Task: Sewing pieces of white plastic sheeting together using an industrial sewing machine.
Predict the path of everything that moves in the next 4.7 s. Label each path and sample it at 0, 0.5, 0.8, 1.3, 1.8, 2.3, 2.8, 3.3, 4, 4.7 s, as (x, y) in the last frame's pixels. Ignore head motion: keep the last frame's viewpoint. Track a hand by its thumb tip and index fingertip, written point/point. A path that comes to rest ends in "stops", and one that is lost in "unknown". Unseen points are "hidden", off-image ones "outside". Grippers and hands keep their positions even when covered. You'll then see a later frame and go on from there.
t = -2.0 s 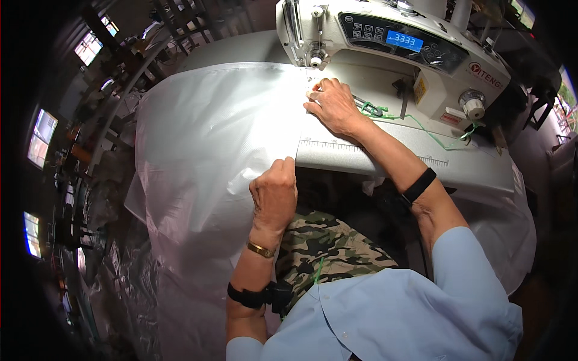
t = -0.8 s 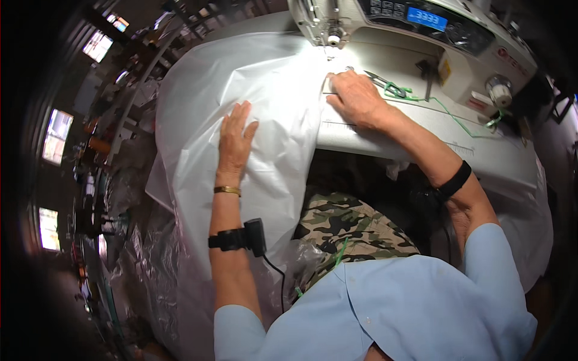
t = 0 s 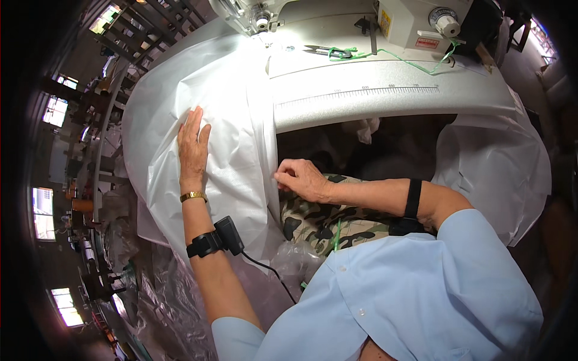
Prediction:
white woven plastic sheeting: (217, 144) (215, 141) (221, 138) (246, 150) (248, 148) (250, 158) (253, 161) (243, 162) (237, 164) (246, 161)
clear thin plastic film: (296, 260) (296, 260) (296, 260) (296, 260) (301, 199) (318, 207) (335, 218) (312, 218) (307, 224) (326, 236)
left hand: (209, 124)/(201, 109) (208, 124)/(199, 110) (207, 127)/(199, 111) (209, 129)/(197, 116) (270, 210)/(261, 179) (260, 218)/(261, 218) (297, 212)/(290, 204) (285, 217)/(282, 210) (267, 223)/(265, 207) (282, 221)/(282, 218)
right hand: (276, 176)/(279, 179) (273, 182)/(283, 189) (263, 173)/(274, 186) (374, 154)/(384, 154) (289, 198)/(289, 201) (295, 217)/(295, 218) (318, 206)/(311, 206) (313, 210)/(311, 211) (312, 214)/(315, 218) (308, 220)/(313, 220)

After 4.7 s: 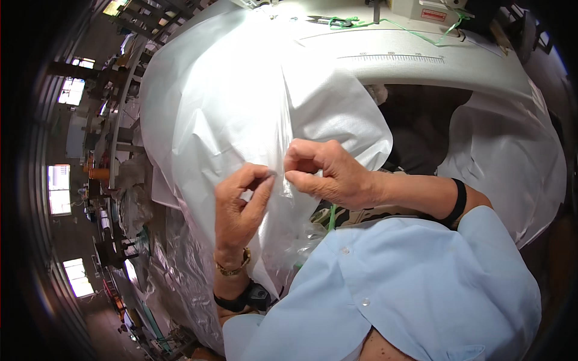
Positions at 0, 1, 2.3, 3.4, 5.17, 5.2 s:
white woven plastic sheeting: (239, 122) (250, 117) (220, 152) (209, 150) (219, 132) (216, 131)
clear thin plastic film: (284, 185) (276, 216) (266, 234) (250, 234) hidden hidden
left hand: (269, 180)/(270, 177) (249, 168)/(248, 162) (287, 169)/(290, 175) (281, 182)/(279, 180) (300, 172)/(299, 162) (302, 172)/(302, 163)
right hand: (290, 179)/(296, 180) (271, 188)/(277, 185) (305, 214)/(304, 208) (283, 111)/(283, 104) (271, 62)/(276, 42) (271, 61)/(276, 41)

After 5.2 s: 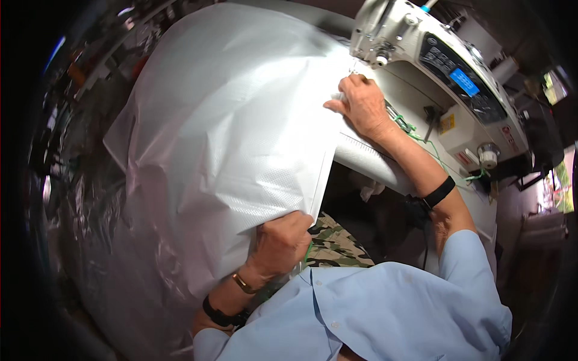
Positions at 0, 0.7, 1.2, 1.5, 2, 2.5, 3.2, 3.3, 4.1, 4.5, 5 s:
white woven plastic sheeting: (235, 135) (278, 82) (298, 66) (312, 75) (270, 72) (305, 92) (259, 102) (253, 104) (216, 139) (266, 184) (182, 323)
clear thin plastic film: hidden (280, 241) (305, 210) (309, 210) (271, 197) (251, 216) (188, 200) (178, 207) (107, 178) (109, 166) (145, 202)
left hand: (304, 231)/(309, 223) (311, 176)/(304, 176) (335, 113)/(327, 112) (339, 121)/(341, 109) (275, 114)/(266, 93) (275, 131)/(269, 96) (125, 198)/(119, 186) (122, 201)/(117, 195) (123, 175)/(124, 161) (158, 188)/(159, 181) (190, 219)/(188, 198)
right hand: (327, 106)/(344, 92) (333, 112)/(347, 95) (345, 109)/(347, 88) (347, 104)/(346, 90) (313, 173)/(322, 151) (259, 265)/(252, 260) (260, 177)/(253, 178) (264, 174)/(259, 173) (238, 183)/(228, 168) (323, 216)/(321, 219) (273, 203)/(261, 180)

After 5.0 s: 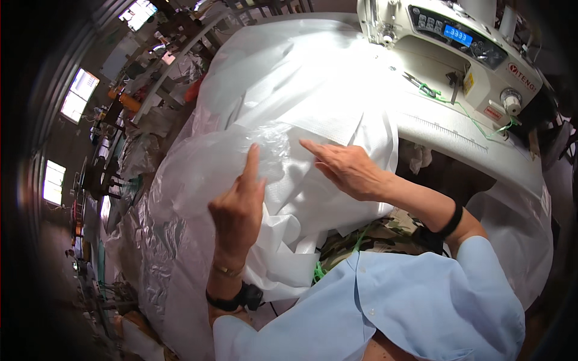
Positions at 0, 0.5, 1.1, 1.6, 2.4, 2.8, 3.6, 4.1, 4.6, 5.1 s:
clear thin plastic film: (217, 167) (202, 155) (159, 180) (193, 201) (164, 117) (174, 172) (173, 167) (214, 147) (225, 136) (183, 170)
left hand: (252, 179)/(250, 162) (95, 163)/(100, 161) (78, 227)/(63, 214) (211, 238)/(207, 232) (80, 254)/(77, 250) (136, 233)/(121, 206) (92, 247)/(99, 246) (155, 206)/(142, 183) (169, 175)/(168, 174) (75, 200)/(79, 198)
right hand: (319, 169)/(307, 151) (321, 84)/(320, 84) (279, 108)/(262, 75) (229, 199)/(227, 193) outside (222, 143)/(192, 123) outside/(268, 5) (265, 2)/(273, 13) (224, 48)/(207, 29) (201, 99)/(201, 95)

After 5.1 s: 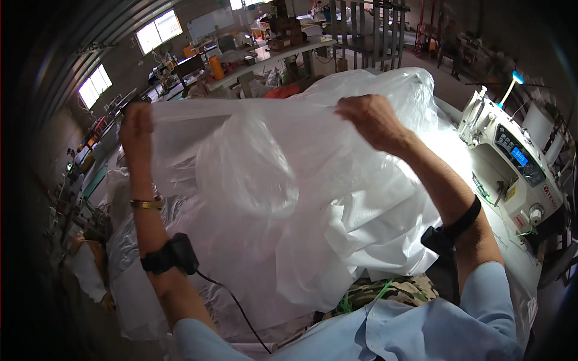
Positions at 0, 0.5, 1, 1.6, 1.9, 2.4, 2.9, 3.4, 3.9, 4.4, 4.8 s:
white woven plastic sheeting: (379, 208) (379, 208) (379, 208) (379, 208) (379, 208) (379, 208) (379, 208) (379, 208) (398, 212) (392, 188) (367, 156)
clear thin plastic film: (271, 158) (279, 145) (305, 155) (315, 158) (310, 166) (303, 160) (261, 176) (339, 153) (340, 157) (345, 149) (288, 99)
left hand: (147, 106)/(150, 108) (111, 188)/(111, 190) (193, 172)/(189, 154) (287, 212)/(287, 211) (279, 219)/(273, 211) (235, 187)/(232, 190) (120, 245)/(120, 249) (355, 281)/(373, 268) (347, 228)/(337, 217) (316, 212)/(315, 207) (215, 160)/(211, 153)
right hand: (343, 113)/(343, 110) (416, 90)/(410, 94) (410, 86)/(404, 91) (316, 153)/(296, 140) (343, 165)/(342, 166) (356, 128)/(355, 121) (395, 98)/(392, 105) (300, 204)/(286, 190) (424, 242)/(427, 247) (407, 225)/(397, 229) (412, 237)/(394, 233)

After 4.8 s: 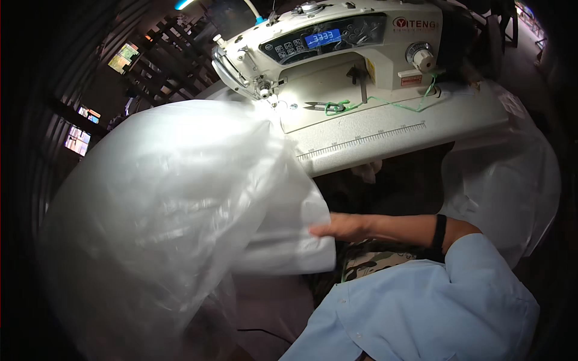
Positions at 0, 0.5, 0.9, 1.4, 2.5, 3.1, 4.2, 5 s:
white woven plastic sheeting: (226, 199) (225, 199) (233, 196) (226, 211) (214, 195) (230, 197) (222, 209) (223, 210)
clear thin plastic film: (154, 217) (250, 230) (250, 230) (291, 237) (295, 220) (305, 244) (297, 215) (292, 221)
left hand: (172, 307)/(165, 304) (313, 267)/(311, 260) (247, 224)/(228, 214) (312, 282)/(311, 281) (248, 209)/(244, 194) (292, 218)/(286, 221) (291, 224)/(293, 223) (281, 219)/(283, 224)
right hand: (310, 235)/(301, 236) (316, 231)/(325, 232) (345, 237)/(352, 240) (308, 244)/(301, 235) (299, 272)/(307, 262) (302, 277)/(310, 267) (292, 268)/(304, 260) (294, 251)/(306, 247)

